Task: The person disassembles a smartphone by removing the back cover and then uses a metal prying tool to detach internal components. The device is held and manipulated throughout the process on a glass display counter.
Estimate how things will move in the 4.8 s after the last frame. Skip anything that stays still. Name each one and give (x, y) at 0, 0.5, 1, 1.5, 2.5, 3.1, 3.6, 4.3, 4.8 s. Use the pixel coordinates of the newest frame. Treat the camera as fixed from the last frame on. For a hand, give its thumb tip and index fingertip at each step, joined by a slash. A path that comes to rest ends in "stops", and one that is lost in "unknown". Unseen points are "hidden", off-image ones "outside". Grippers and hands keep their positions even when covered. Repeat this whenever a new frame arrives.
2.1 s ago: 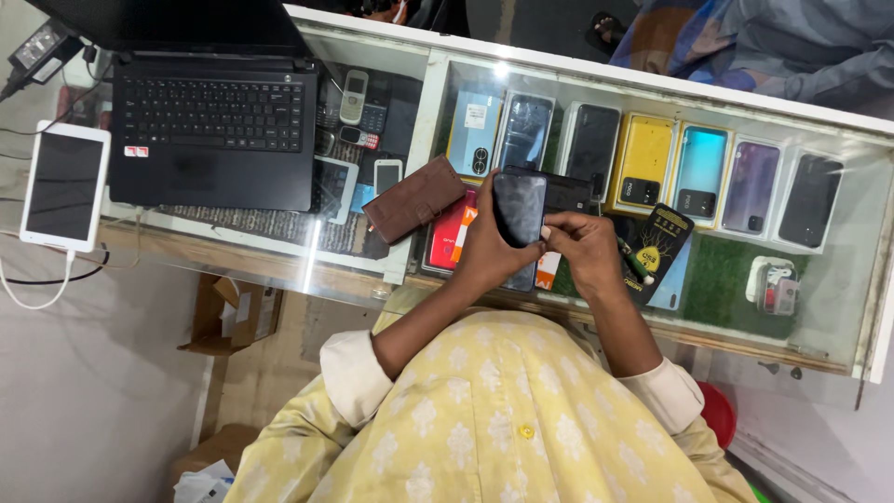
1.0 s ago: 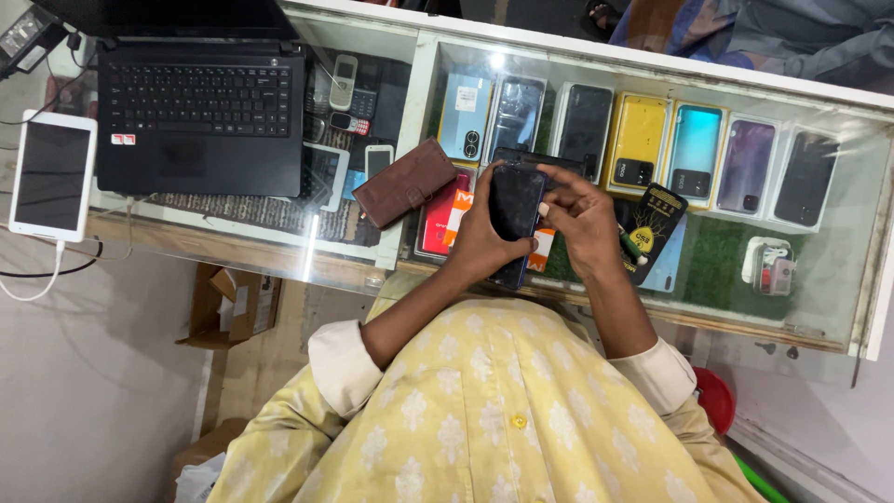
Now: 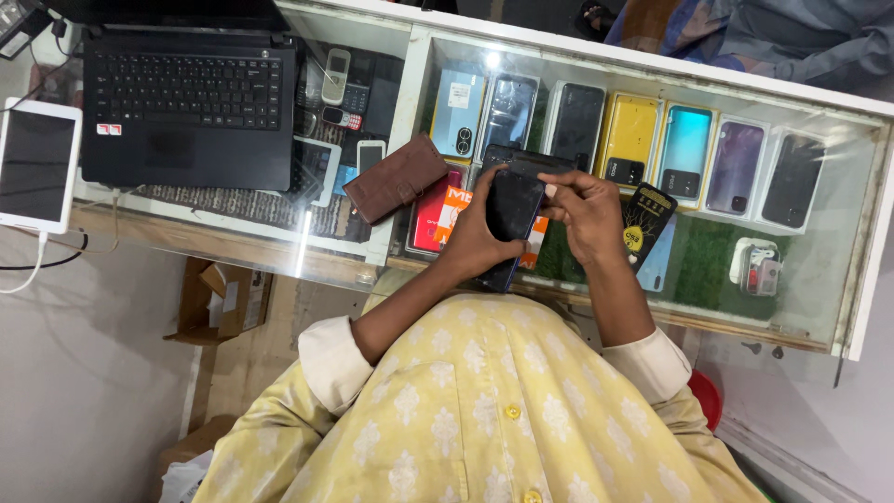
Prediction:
smartphone body with screen and battery: (510, 219) (519, 219) (510, 217) (508, 228) (499, 197) (499, 201) (517, 190) (511, 194) (503, 217)
black phone back frame with silver plate: (513, 222) (522, 223) (513, 220) (511, 231) (523, 201) (518, 204) (534, 193) (526, 195) (519, 222)
left hand: (528, 248)/(504, 162) (524, 254)/(515, 162) (509, 259)/(520, 163) (492, 271)/(519, 187) (525, 216)/(489, 142) (521, 215)/(460, 140) (541, 230)/(486, 130) (531, 234)/(482, 137) (515, 257)/(481, 159)
right hand: (550, 185)/(543, 179) (557, 191)/(555, 186) (547, 195)/(550, 194) (530, 211)/(536, 209) (527, 251)/(527, 221) (524, 264)/(524, 225) (538, 252)/(541, 208) (539, 256)/(539, 207) (540, 208)/(540, 177)

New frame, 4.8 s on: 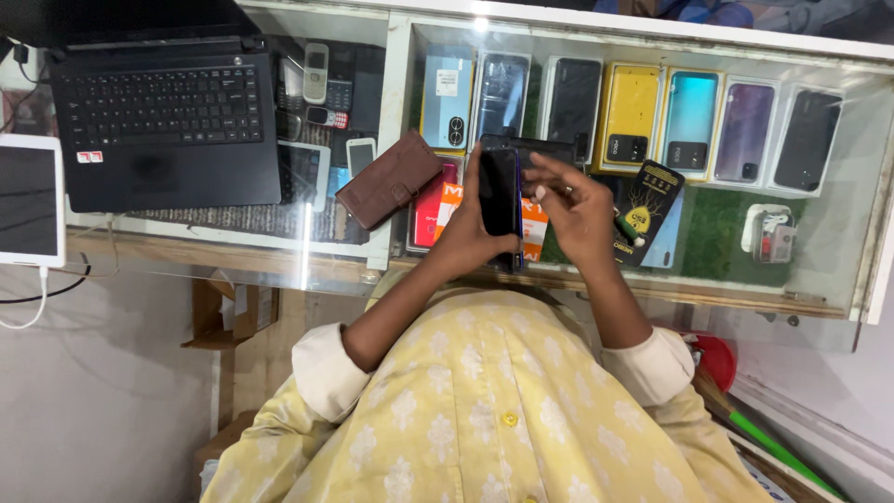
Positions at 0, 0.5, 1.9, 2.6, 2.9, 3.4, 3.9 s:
smartphone body with screen and battery: (500, 203) (501, 212) (522, 219) (516, 215) (505, 210) (502, 218) (493, 223)
black phone back frame with silver plate: (517, 207) (517, 216) (527, 223) (523, 220) (515, 216) (518, 222) (516, 229)
left hand: (516, 244)/(472, 143) (514, 256)/(478, 153) (514, 277)/(504, 161) (507, 272)/(493, 158) (504, 262)/(480, 158) (509, 264)/(483, 163) (504, 269)/(489, 165)
right hand: (538, 190)/(536, 157) (526, 180)/(518, 160) (558, 192)/(516, 162) (534, 187)/(503, 171) (522, 173)/(507, 159) (534, 171)/(521, 164) (531, 171)/(517, 167)

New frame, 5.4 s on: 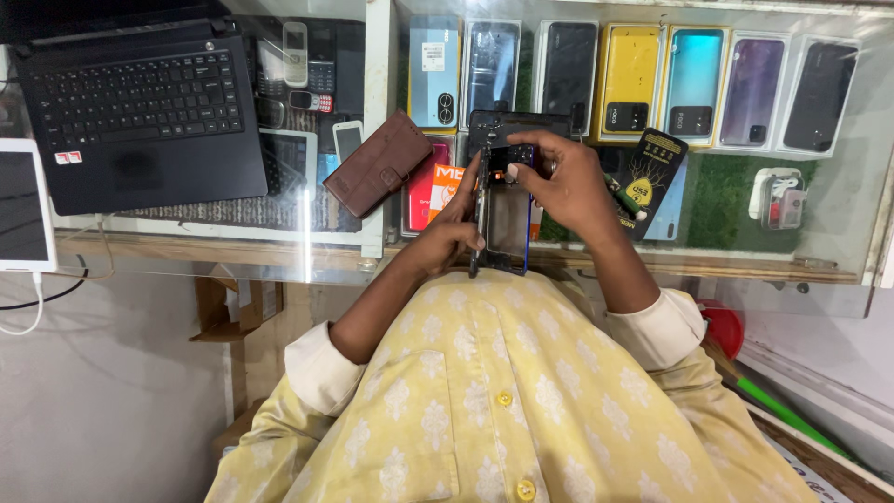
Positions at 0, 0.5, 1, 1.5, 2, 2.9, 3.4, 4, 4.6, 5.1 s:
smartphone body with screen and battery: (481, 210) (478, 211) (479, 210) (485, 210) (485, 210) (473, 204) (470, 201) (459, 198) (470, 206) (467, 208)
black phone back frame with silver plate: (508, 210) (509, 208) (510, 207) (516, 206) (516, 205) (519, 205) (532, 203) (555, 186) (536, 185) (519, 179)
left hand: (475, 243)/(483, 153) (475, 244)/(480, 155) (474, 243)/(479, 154) (482, 248)/(489, 147) (482, 248)/(485, 147) (471, 217)/(495, 190) (454, 207)/(499, 193) (439, 209)/(494, 166) (491, 226)/(492, 197) (486, 225)/(482, 193)
right hand: (513, 169)/(510, 140) (514, 170)/(507, 140) (519, 174)/(509, 145) (521, 174)/(505, 146) (511, 175)/(505, 151) (516, 167)/(518, 153) (532, 166)/(527, 152) (562, 152)/(560, 130) (560, 142)/(555, 124) (554, 160)/(550, 133)

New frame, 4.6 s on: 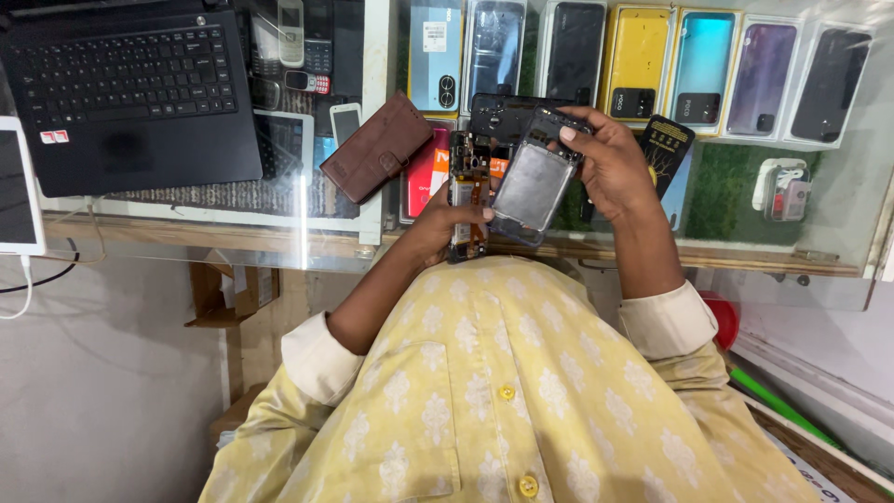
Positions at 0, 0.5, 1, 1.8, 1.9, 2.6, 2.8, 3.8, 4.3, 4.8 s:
smartphone body with screen and battery: (468, 196) (465, 197) (467, 195) (411, 180) (407, 181) (411, 185) (422, 187) (433, 194) (458, 189) (477, 200)
black phone back frame with silver plate: (539, 177) (522, 172) (523, 172) (587, 149) (568, 160) (591, 171) (582, 183) (571, 215) stops
small round fingerprint sensor with flex cable: hidden hidden hidden (407, 145) (402, 145) (402, 152) (414, 153) (426, 161) (453, 152) (478, 161)
left hand: (489, 217)/(491, 187) (484, 215)/(480, 182) (485, 217)/(481, 181) (399, 166)/(443, 142) (390, 160)/(442, 145) (359, 157)/(430, 128) (375, 157)/(448, 137) (389, 162)/(454, 144) (413, 156)/(481, 135) (460, 168)/(506, 173)
right hand: (561, 132)/(556, 113) (555, 150)/(551, 122) (560, 143)/(560, 130) (624, 119)/(625, 103) (599, 126)/(599, 110) (616, 130)/(606, 109) (612, 150)/(607, 133) (595, 159)/(603, 138) (555, 162)/(553, 149) (502, 168)/(503, 154)

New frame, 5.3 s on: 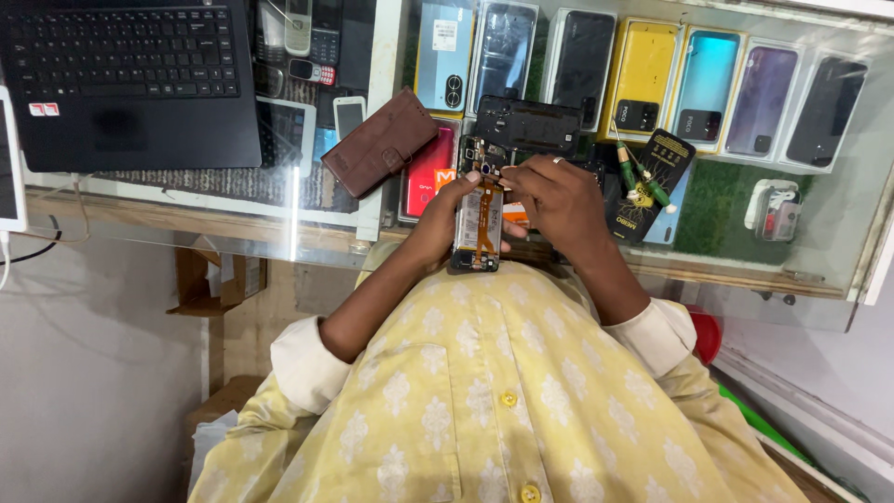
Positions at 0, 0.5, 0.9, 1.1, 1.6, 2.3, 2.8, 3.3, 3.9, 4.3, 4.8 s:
smartphone body with screen and battery: (479, 207) (476, 208) (477, 209) (478, 205) (477, 201) (468, 195) (467, 191) (470, 186) (493, 195) (498, 202) (505, 200)
small round fingerprint sensor with flex cable: (486, 169) (486, 171) (487, 172) (489, 169) (532, 160) (561, 127) stops
left hand: (472, 170)/(516, 192) (470, 170)/(511, 192) (472, 173)/(504, 196) (470, 169)/(512, 186) (472, 162)/(514, 178) (440, 150)/(511, 168) (427, 142)/(506, 143) (427, 138)/(510, 144) (497, 192)/(512, 168) (503, 201)/(524, 175) (511, 206)/(517, 185)
right hand: (512, 185)/(503, 175) (507, 186)/(502, 178) (498, 193)/(500, 182) (510, 184)/(509, 174) (540, 157)/(535, 159) (565, 132)/(570, 131) (578, 145)/(579, 144) (547, 160)/(541, 133) (541, 180)/(533, 143) (545, 186)/(533, 168) (539, 195)/(533, 171)

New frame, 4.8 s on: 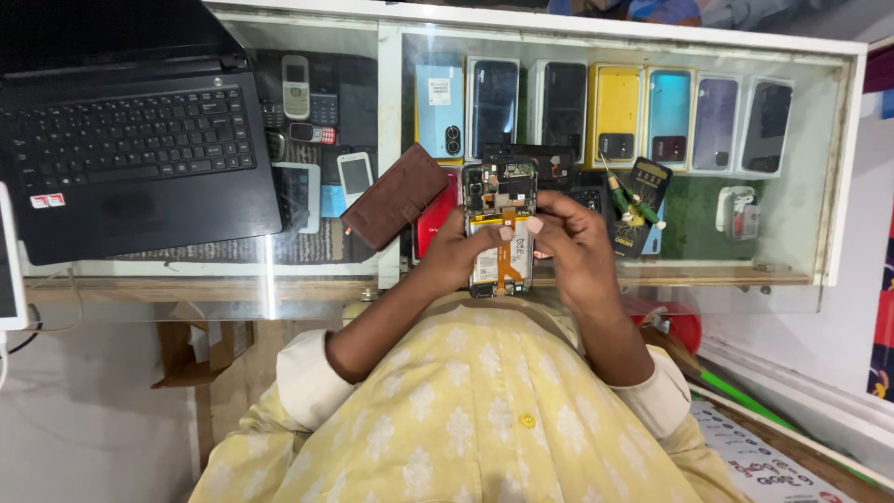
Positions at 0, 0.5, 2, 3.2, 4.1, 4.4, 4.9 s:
smartphone body with screen and battery: (500, 229) (507, 233) (517, 213) (509, 211) (489, 222) (474, 206) (478, 195)
left hand: (505, 233)/(506, 214) (511, 231)/(518, 214) (512, 242)/(535, 181) (503, 239)/(525, 180) (498, 217)/(503, 207) (467, 183)/(507, 194) (453, 152)/(507, 149)
right hand: (533, 222)/(523, 201) (538, 225)/(528, 206) (538, 221)/(518, 203) (531, 217)/(515, 210) (541, 208)/(523, 193) (582, 210)/(579, 194) outside

